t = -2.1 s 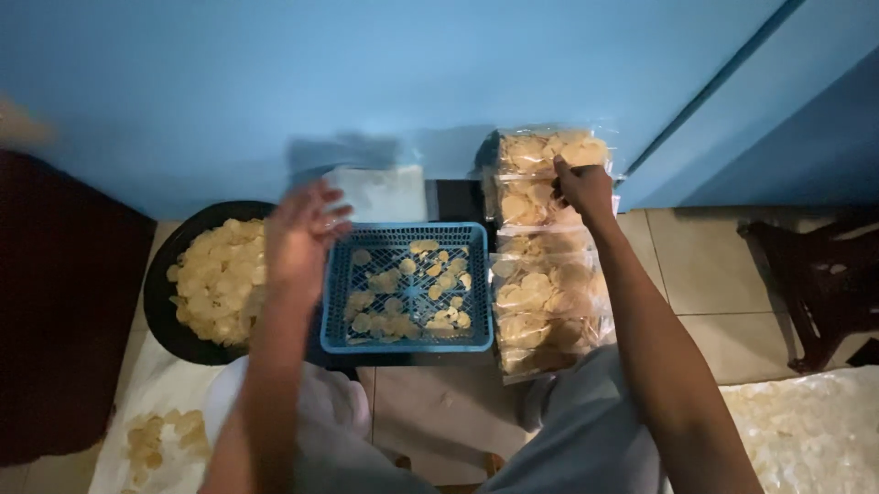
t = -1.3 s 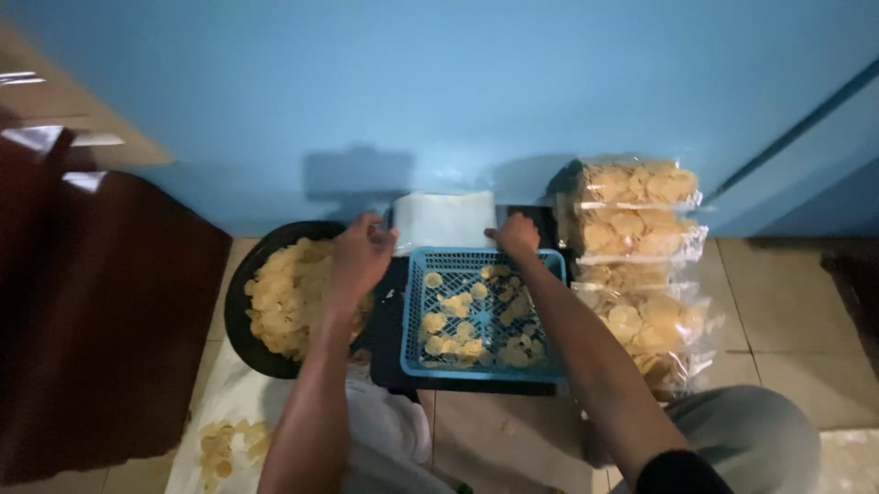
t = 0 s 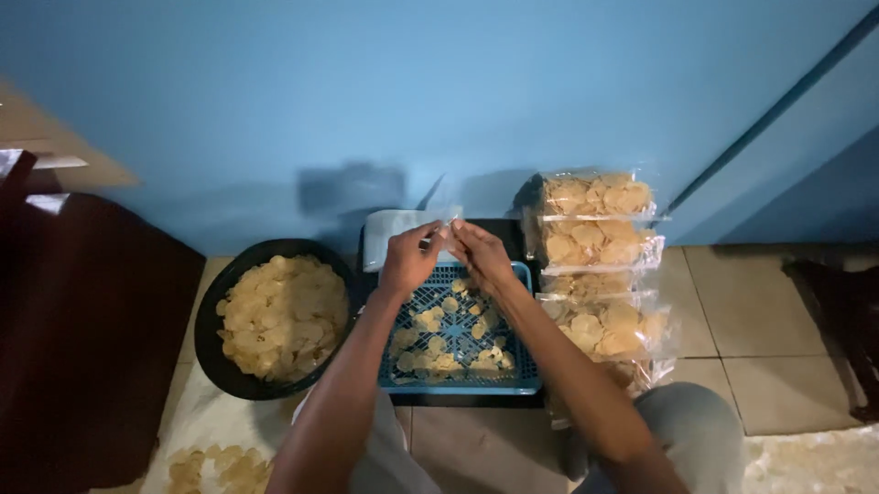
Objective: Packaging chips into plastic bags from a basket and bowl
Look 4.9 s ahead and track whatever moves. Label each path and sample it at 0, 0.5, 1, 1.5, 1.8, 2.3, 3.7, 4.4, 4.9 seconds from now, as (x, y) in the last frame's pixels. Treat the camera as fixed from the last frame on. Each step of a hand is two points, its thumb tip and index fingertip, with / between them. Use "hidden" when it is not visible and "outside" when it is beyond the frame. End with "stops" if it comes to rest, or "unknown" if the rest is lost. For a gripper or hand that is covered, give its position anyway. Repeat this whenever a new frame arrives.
empty clear plastic bag: (441, 213) (451, 216) (348, 185) (286, 190) (297, 181) (318, 196) (472, 254) (439, 265) (440, 262)
empty clear plastic bag: (444, 215) (454, 219) (456, 222) (417, 237) hidden hidden hidden hidden hidden
left hand: (440, 229)/(441, 220) (442, 230)/(445, 227) (303, 210)/(314, 217) (236, 228)/(264, 226) (236, 222)/(269, 223) (286, 217)/(302, 226) (480, 277)/(475, 283) (490, 290)/(485, 273) (486, 294)/(481, 285)
right hand: (452, 222)/(448, 220) (451, 231)/(448, 236) (495, 229)/(493, 244) (438, 252)/(463, 241) (433, 235)/(442, 246) (444, 224)/(458, 233) (493, 284)/(494, 282) (496, 278)/(484, 270) (480, 281)/(460, 273)

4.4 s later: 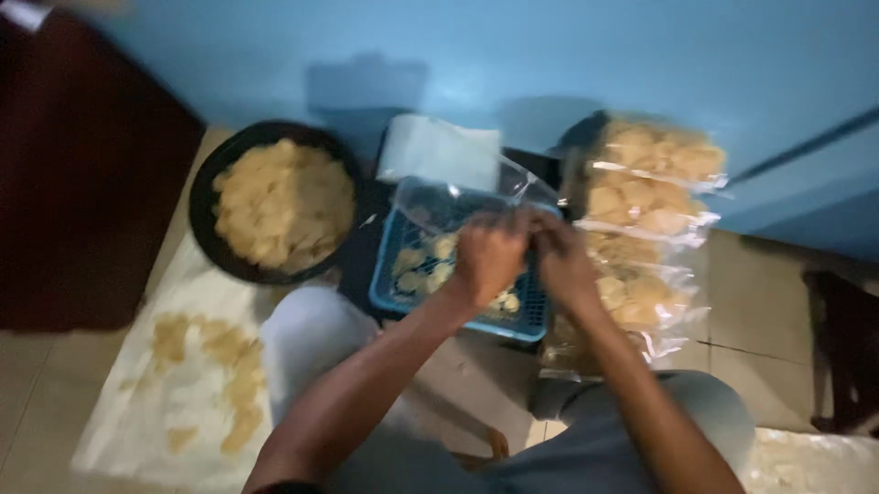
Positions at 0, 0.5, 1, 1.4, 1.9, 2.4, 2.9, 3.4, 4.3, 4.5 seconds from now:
empty clear plastic bag: (474, 199) (476, 196) (515, 187) (495, 227) (465, 242) (468, 243) (495, 284) (518, 259) (502, 291) (504, 296)
left hand: (524, 239)/(524, 219) (520, 243)/(517, 232) (497, 214)/(458, 195) (448, 166)/(442, 151) (398, 164)/(376, 175) (437, 179)/(424, 176) (454, 192)/(455, 182) (435, 187)/(450, 189) (464, 208)/(477, 190) (473, 218)/(482, 196)
right hand: (534, 228)/(521, 215) (516, 227)/(495, 213) (563, 198)/(528, 178) (499, 260)/(504, 189) (483, 295)/(467, 242) (465, 245)/(444, 219) (478, 268)/(456, 219) (477, 256)/(469, 196) (468, 286)/(475, 228) (452, 270)/(456, 233)

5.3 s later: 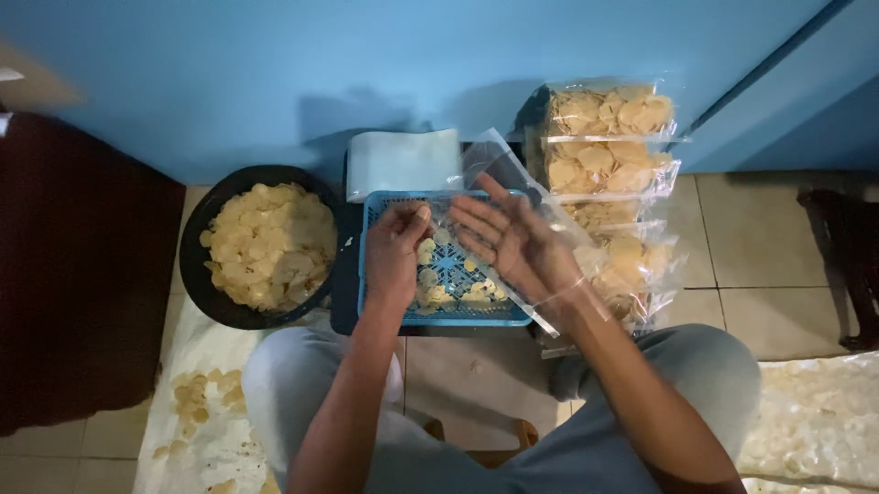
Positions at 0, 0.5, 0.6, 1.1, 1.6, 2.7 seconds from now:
empty clear plastic bag: (525, 231) (528, 212) (531, 191) (527, 192) (540, 238) (503, 273)
left hand: (422, 214)/(427, 207) (488, 243)/(476, 233) (532, 295)/(512, 264) (505, 266)/(494, 276) (549, 314)/(535, 316) (414, 214)/(421, 247)
right hand: (523, 199)/(481, 176) (481, 184)/(484, 149) (502, 169)/(517, 134) (506, 167)/(507, 138) (519, 174)/(507, 155) (449, 253)/(451, 198)

